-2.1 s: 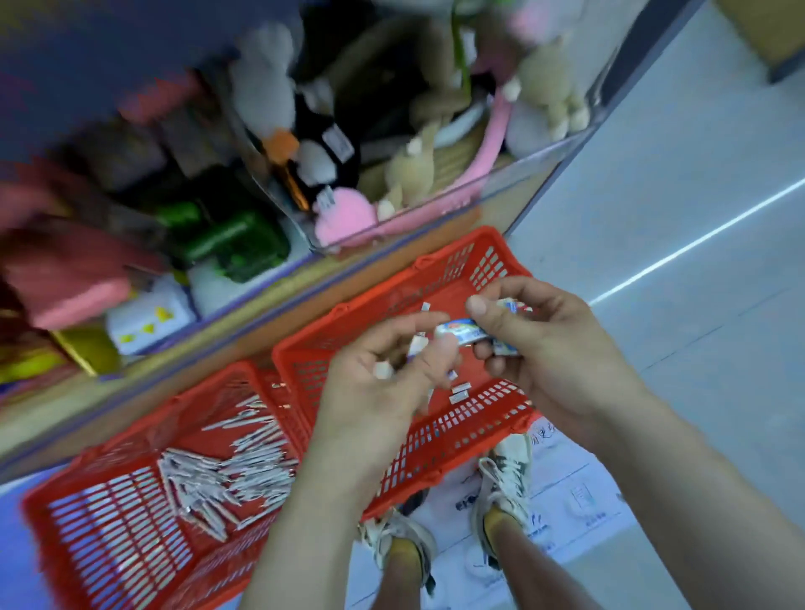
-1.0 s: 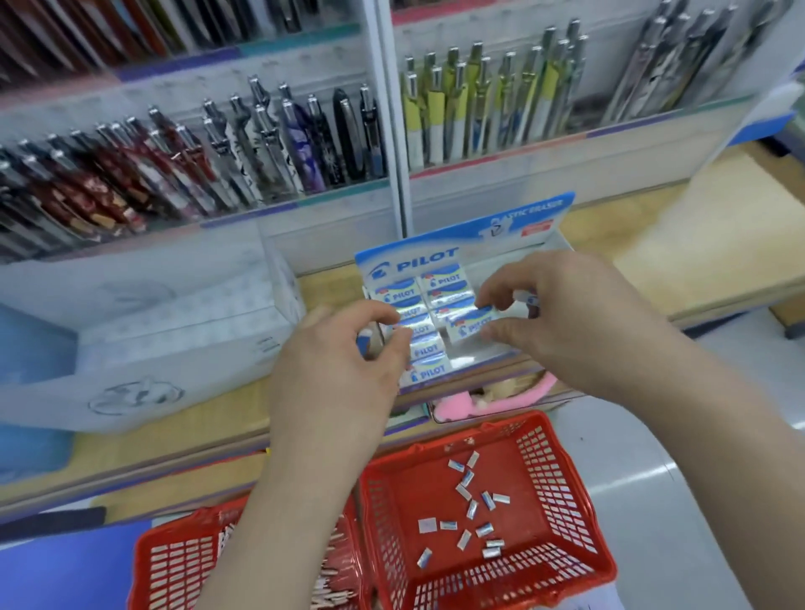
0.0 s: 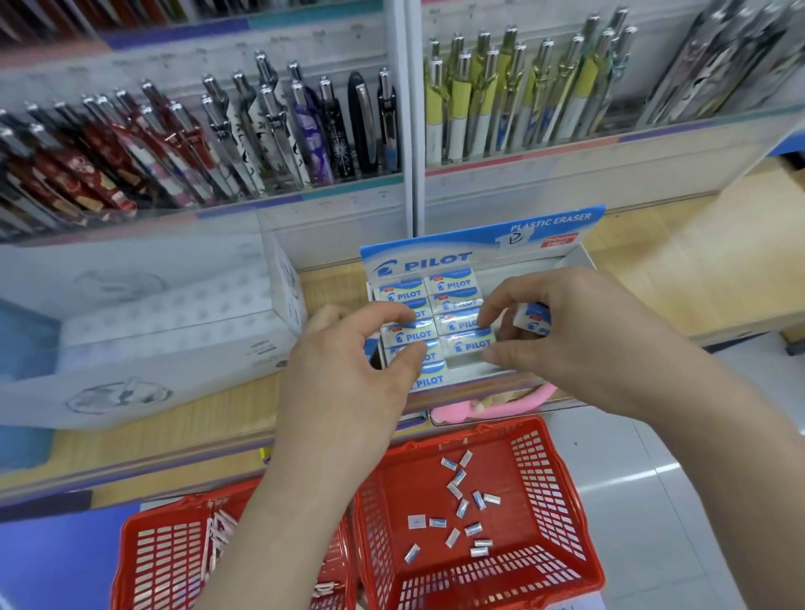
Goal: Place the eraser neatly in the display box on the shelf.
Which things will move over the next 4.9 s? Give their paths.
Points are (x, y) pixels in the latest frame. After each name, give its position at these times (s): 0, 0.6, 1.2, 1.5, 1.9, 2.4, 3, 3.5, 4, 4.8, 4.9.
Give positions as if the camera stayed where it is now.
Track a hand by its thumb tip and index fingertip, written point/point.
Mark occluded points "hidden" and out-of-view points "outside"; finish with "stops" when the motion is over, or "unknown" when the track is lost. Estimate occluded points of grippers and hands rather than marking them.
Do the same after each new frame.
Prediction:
blue and white Pilot eraser: (533, 318) (511, 354) (509, 351) (496, 358) (478, 378) stops
blue and white Pilot eraser: (374, 350) (444, 377) (428, 376) (363, 371) (367, 368) (422, 364) (514, 354) (518, 315) (518, 276) (493, 289) (493, 289)
blue and white Pilot eraser: hidden (425, 387) (409, 384) (405, 386) (399, 388) (391, 391) (441, 381) (425, 337) (375, 356) (362, 367) (366, 348)
left hand: (429, 340)/(424, 311) (513, 366)/(534, 276) (500, 363)/(494, 332) (410, 350)/(411, 345) (410, 352)/(408, 343) (457, 382)/(439, 264) (549, 402)/(530, 320) (513, 338)/(508, 304) (390, 337)/(394, 302) (388, 348)/(400, 298) (396, 358)/(430, 287)
right hand: (479, 350)/(479, 331) (513, 365)/(462, 288) (533, 360)/(518, 326) (507, 347)/(497, 325) (491, 344)/(486, 335) (466, 345)/(442, 337) (515, 347)/(493, 297) (536, 346)/(515, 307) (536, 268)/(542, 272) (506, 290)/(519, 281) (512, 287)/(511, 273)

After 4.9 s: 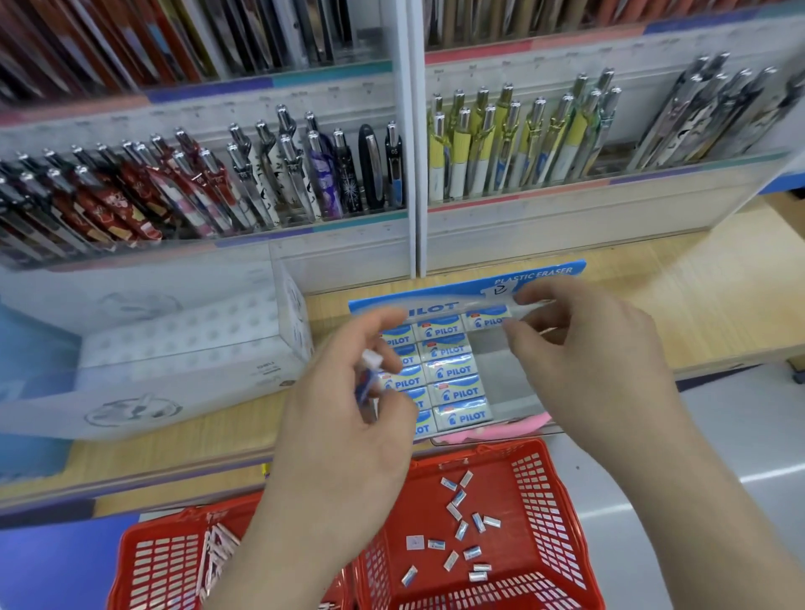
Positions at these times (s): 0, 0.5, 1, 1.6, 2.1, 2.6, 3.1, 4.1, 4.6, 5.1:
blue and white Pilot eraser: (367, 375) (481, 372) (508, 374) (494, 338) (497, 333) stops
blue and white Pilot eraser: (460, 531) (460, 531) (460, 531) (460, 531) (460, 531) (460, 531) (460, 531) (471, 533) (488, 562) (616, 584)
blue and white Pilot eraser: (436, 545) (436, 545) (436, 545) (436, 545) (436, 545) (436, 545) (436, 545) hidden hidden (557, 592)
blue and white Pilot eraser: (478, 522) (478, 522) (478, 522) (478, 522) (478, 522) (478, 522) (478, 522) (499, 545) (509, 557) (659, 589)
blue and white Pilot eraser: (492, 521) (492, 521) (492, 521) (492, 521) (492, 521) (492, 521) (492, 521) (502, 553) (509, 577) outside
left hand: (395, 383)/(428, 319) (472, 340)/(503, 324) (498, 384)/(503, 365) (403, 379)/(388, 338) (384, 388)/(389, 368) (449, 575)/(463, 567) (428, 560)/(431, 536) (462, 532)/(467, 520) (490, 569)/(489, 552) outside/(577, 549)
right hand: (507, 317)/(506, 304) (498, 395)/(487, 359) (518, 390)/(521, 367) (525, 332)/(512, 314) (570, 346)/(550, 325) (599, 583)/(584, 580) (492, 544)/(491, 530) (492, 539)/(490, 538) (491, 555)/(487, 547) (604, 564)/(593, 552)

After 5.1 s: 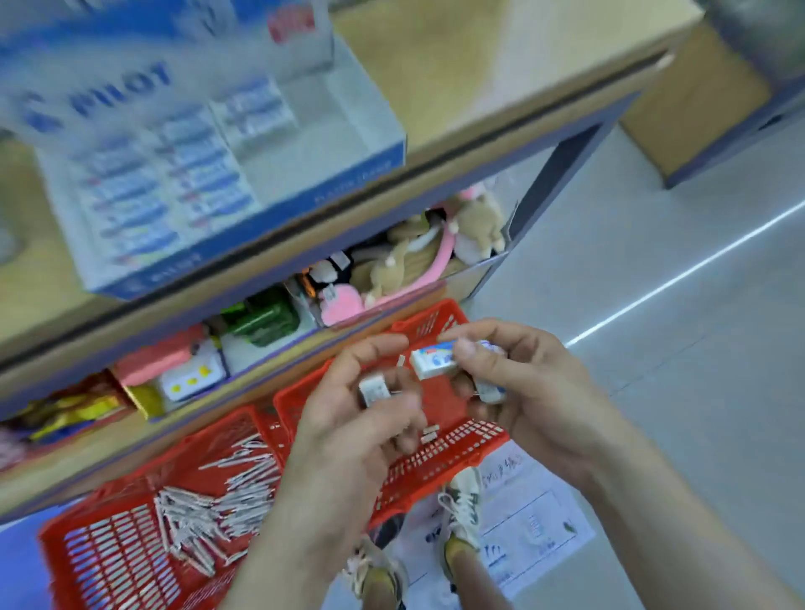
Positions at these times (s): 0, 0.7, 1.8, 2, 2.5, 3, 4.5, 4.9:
blue and white Pilot eraser: (436, 360) (223, 90) (272, 140) stops
blue and white Pilot eraser: (375, 391) (136, 196) (169, 138) (169, 105) (258, 100) (289, 129) (303, 178) (303, 178)
blue and white Pilot eraser: (491, 352) (354, 73) (322, 37) (293, 59) (314, 30) (322, 80) (360, 57) (309, 61)
blue and white Pilot eraser: (489, 389) (400, 74) (349, 33) (334, 74) (350, 18) (354, 70) (394, 87) (378, 117)
left hand: (423, 410)/(418, 350) (222, 134)/(206, 101) (197, 150)/(214, 81) (190, 122)/outside (247, 151)/(216, 23) (255, 93)/outside (240, 73)/(237, 74) (282, 23)/outside
right hand: (443, 353)/(438, 349) (260, 130)/(280, 112) (259, 19)/(284, 53) outside/(176, 10) (217, 70)/(225, 59) (252, 100)/(209, 72) outside outside/(253, 11)

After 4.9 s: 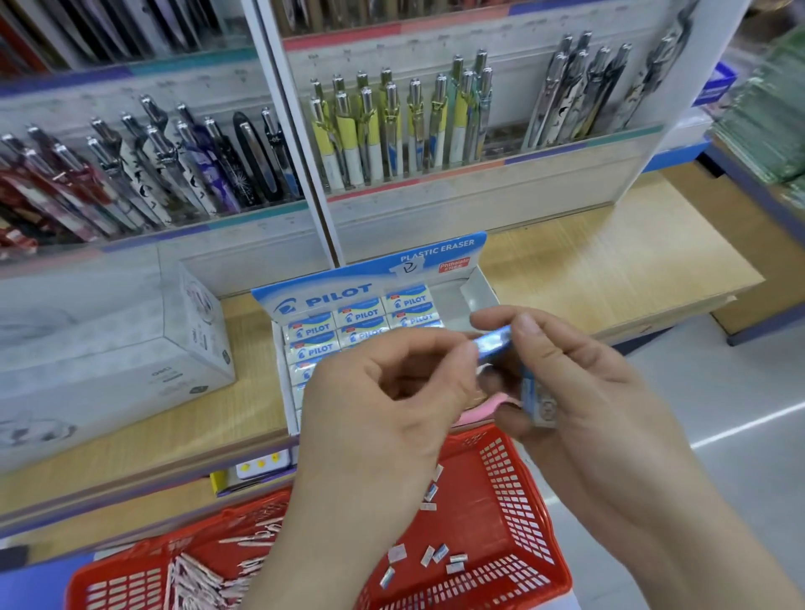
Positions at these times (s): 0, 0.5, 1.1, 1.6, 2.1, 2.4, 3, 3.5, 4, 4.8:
blue and white Pilot eraser: (492, 343) (462, 367) (430, 378) (439, 375) stops
blue and white Pilot eraser: (538, 399) (548, 367) (522, 351) (506, 341) (476, 371) (473, 353) (466, 312) (468, 292) (469, 276) (457, 303)
left hand: (494, 345)/(490, 332) (470, 382)/(461, 345) (409, 382)/(413, 351) (416, 395)/(419, 367) (502, 394)/(485, 349) (454, 349)/(472, 357) (460, 327)/(461, 304) (433, 310)/(438, 278) (444, 292)/(449, 270) (475, 306)/(468, 278)
right hand: (514, 324)/(470, 323) (494, 363)/(469, 349) (427, 348)/(453, 337) (476, 335)/(451, 354) (487, 336)/(460, 319) (497, 360)/(482, 320) (481, 322)/(483, 280) (475, 302)/(470, 278) (480, 288)/(469, 264) (454, 326)/(442, 294)

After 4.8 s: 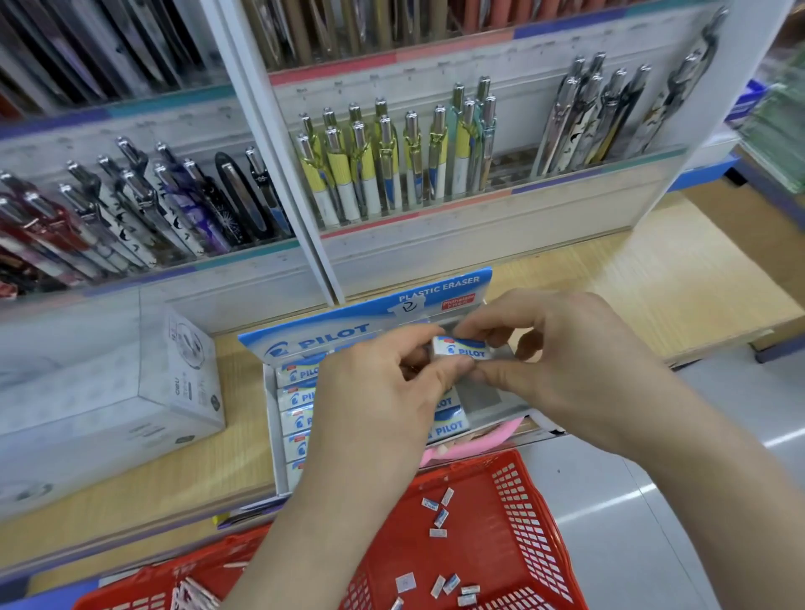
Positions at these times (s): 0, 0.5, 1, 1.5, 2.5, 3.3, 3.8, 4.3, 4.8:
blue and white Pilot eraser: (460, 350) (459, 325) stops
blue and white Pilot eraser: (469, 590) (469, 590) (469, 590) (469, 590) hidden outside outside (496, 608) (472, 355)
blue and white Pilot eraser: (438, 586) (438, 586) (438, 586) (438, 586) (437, 586) (458, 595) (442, 589) (390, 570) (414, 358)
blue and white Pilot eraser: (467, 600) (467, 600) (467, 600) (467, 600) hidden outside outside outside (554, 357)
left hand: (480, 352)/(472, 322) (434, 384)/(419, 343) (402, 382)/(418, 359) (431, 606)/(445, 589) (432, 588)/(439, 574) outside/(488, 587) outside outside/(472, 566) (464, 363)/(456, 340)
right hand: (458, 373)/(444, 338) (481, 343)/(461, 313) (511, 323)/(494, 320) (567, 600)/(560, 606) (453, 589)/(457, 565) (484, 569)/(484, 595) outside/(489, 598) outside/(496, 552) (478, 365)/(474, 336)

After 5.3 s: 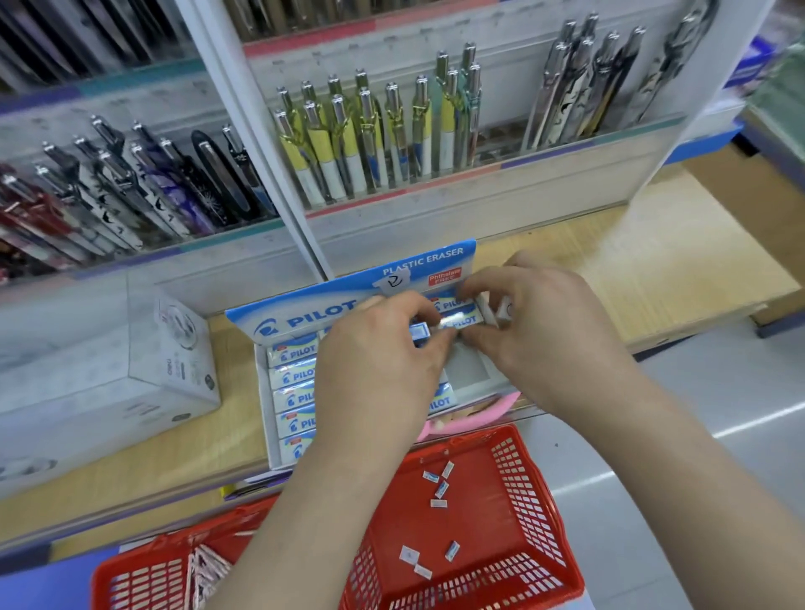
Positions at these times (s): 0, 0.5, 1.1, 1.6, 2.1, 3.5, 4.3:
blue and white Pilot eraser: (419, 332) (406, 325) (467, 332) (470, 342) (466, 337) hidden (473, 336)
blue and white Pilot eraser: (506, 308) (537, 309) (543, 356) (573, 357) (554, 360) (492, 347) (477, 357)
left hand: (462, 320)/(444, 312) (448, 287)/(446, 320) (470, 323)/(462, 324) (475, 361)/(474, 328) (467, 346)/(467, 328) (478, 370)/(485, 335) (490, 365)/(473, 341)
right hand: (454, 328)/(450, 288) (534, 318)/(520, 287) (462, 391)/(458, 317) (500, 351)/(497, 318) (531, 362)/(518, 314) (540, 328)/(519, 333) (510, 356)/(504, 345)

